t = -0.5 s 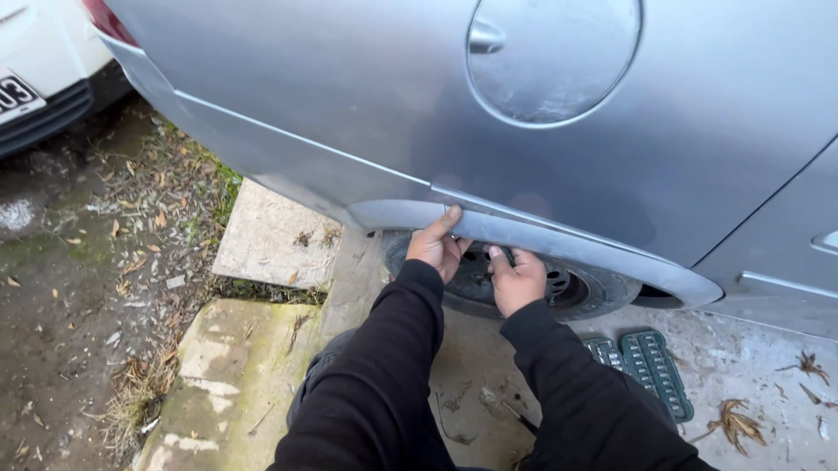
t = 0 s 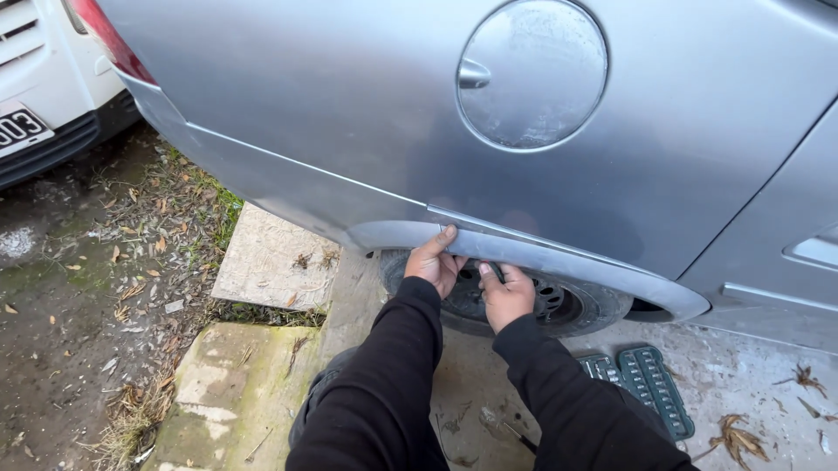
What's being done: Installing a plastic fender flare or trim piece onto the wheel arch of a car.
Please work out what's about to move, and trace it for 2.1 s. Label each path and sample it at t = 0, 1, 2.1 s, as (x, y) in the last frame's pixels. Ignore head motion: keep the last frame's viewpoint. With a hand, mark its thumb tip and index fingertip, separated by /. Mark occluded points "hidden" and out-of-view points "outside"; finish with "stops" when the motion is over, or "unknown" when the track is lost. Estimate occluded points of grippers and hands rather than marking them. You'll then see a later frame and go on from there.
right hand: (482, 267)/(478, 262) (537, 273)/(550, 258) (524, 281)/(517, 268)

